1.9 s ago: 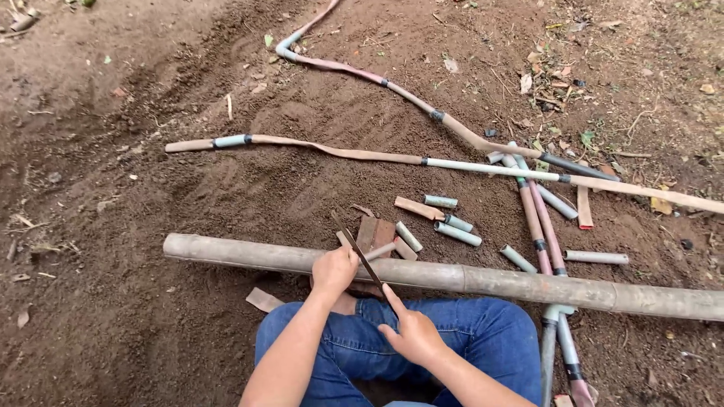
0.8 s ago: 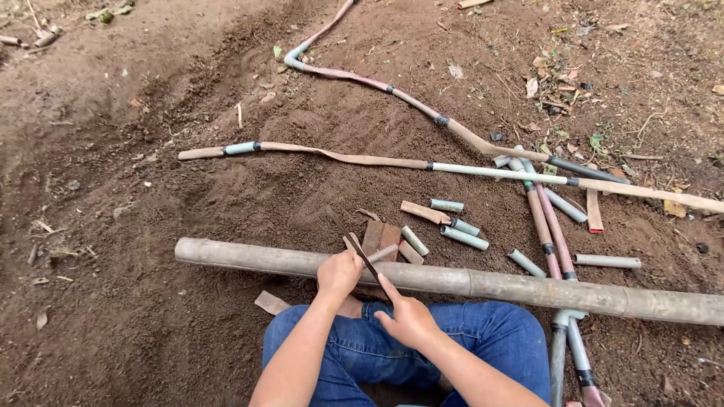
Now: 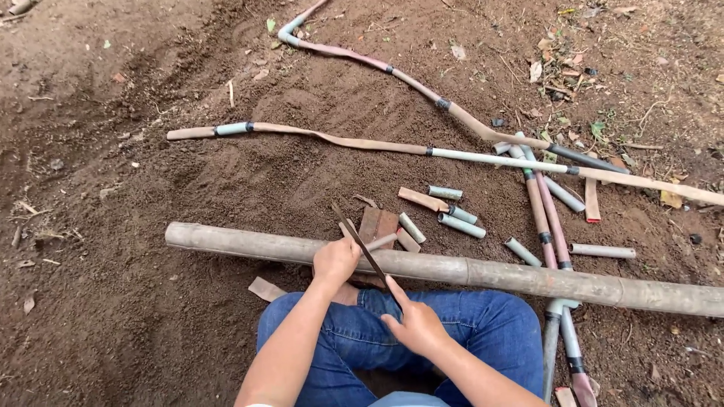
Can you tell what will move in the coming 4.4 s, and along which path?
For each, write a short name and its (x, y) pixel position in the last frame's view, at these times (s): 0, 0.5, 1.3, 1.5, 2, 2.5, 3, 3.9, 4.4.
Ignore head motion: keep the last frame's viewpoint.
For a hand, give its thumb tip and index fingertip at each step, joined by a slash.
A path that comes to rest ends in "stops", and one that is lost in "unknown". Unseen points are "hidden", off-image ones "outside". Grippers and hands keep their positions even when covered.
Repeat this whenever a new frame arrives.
dark hacksaw blade: (363, 249) (363, 247) (345, 219) (347, 214) (367, 239) (350, 234) (354, 239) (358, 250) (357, 250)
short grey-pink pipe piece: (378, 243) (374, 236) (366, 234) (369, 230) (377, 234) (376, 243) (380, 249) stops
left hand: (353, 244)/(348, 254) (350, 236)/(346, 246) (351, 246)/(343, 249) (357, 244)/(350, 243) (363, 246)/(355, 248) (364, 259)/(359, 257) (363, 267)/(362, 266) (356, 257)/(352, 268) (356, 256)/(350, 269)
right hand: (387, 319)/(392, 276) (373, 290)/(377, 252) (373, 283)/(375, 247) (375, 280)/(378, 243) (381, 286)/(382, 250) (382, 297)/(381, 262) (383, 307)/(385, 266) (375, 310)/(379, 267) (386, 286)/(376, 274)

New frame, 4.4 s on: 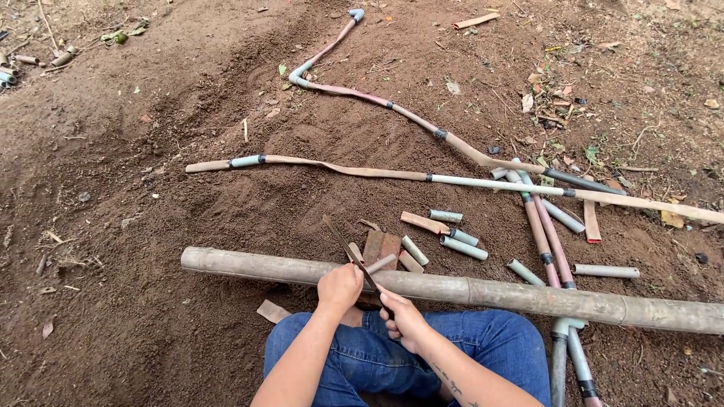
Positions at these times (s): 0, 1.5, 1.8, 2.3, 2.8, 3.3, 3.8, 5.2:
dark hacksaw blade: (356, 261) (359, 271) (367, 279) (358, 266) (360, 269) (363, 271) (361, 270) (370, 278)
right hand: (385, 296)/(375, 284) (387, 302)/(379, 291) (393, 308)/(383, 295) (384, 297)/(376, 286) (392, 314)/(383, 300) (402, 332)/(396, 302) (404, 324)/(391, 295) (413, 342)/(402, 311)

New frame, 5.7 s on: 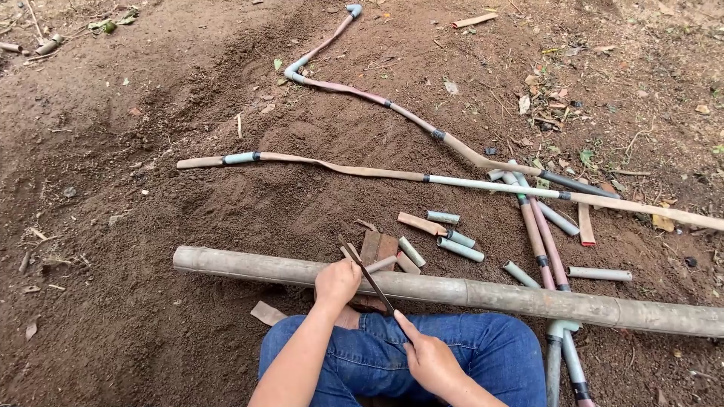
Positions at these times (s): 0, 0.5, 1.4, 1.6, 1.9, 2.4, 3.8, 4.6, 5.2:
dark hacksaw blade: (369, 277) (367, 274) (365, 265) (371, 271) (363, 264) (366, 265) (376, 277) (363, 263) (359, 260)
left hand: (353, 265)/(348, 275) (351, 266)/(349, 276) (356, 262)/(336, 248) (354, 262)/(338, 254) (358, 267)/(338, 255) (360, 265)/(351, 277) stops
right hand: (410, 348)/(401, 311) (405, 347)/(400, 309) (405, 319)/(394, 291) (414, 330)/(403, 300) (397, 312)/(387, 286) (407, 327)/(397, 295) (415, 342)/(409, 309) (402, 318)/(393, 292) (398, 310)/(388, 286)

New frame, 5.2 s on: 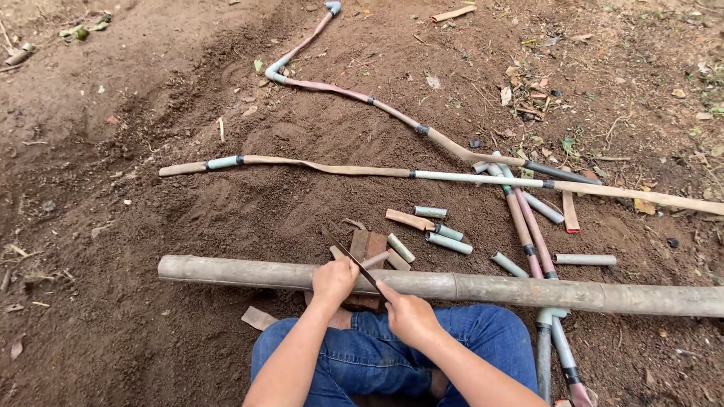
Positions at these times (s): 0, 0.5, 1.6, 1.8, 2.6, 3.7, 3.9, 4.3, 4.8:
dark hacksaw blade: (352, 259) (351, 255) (355, 257) (363, 269) (367, 278) (360, 270) (347, 252) (353, 256) (363, 273)
left hand: (351, 264)/(344, 275) (353, 265)/(340, 265) (354, 263)/(348, 272) (353, 262)/(348, 272) (352, 265)/(347, 278) (348, 262)/(338, 267) (351, 264)/(336, 261) (353, 262)/(347, 274) (351, 264)/(345, 275)
right hand: (392, 306)/(382, 283) (383, 298)/(376, 277) (386, 322)/(383, 288) (387, 311)/(380, 283) (411, 346)/(399, 311) (400, 328)/(389, 298) (380, 300)/(370, 273) (384, 307)/(376, 278) (403, 336)/(391, 301)

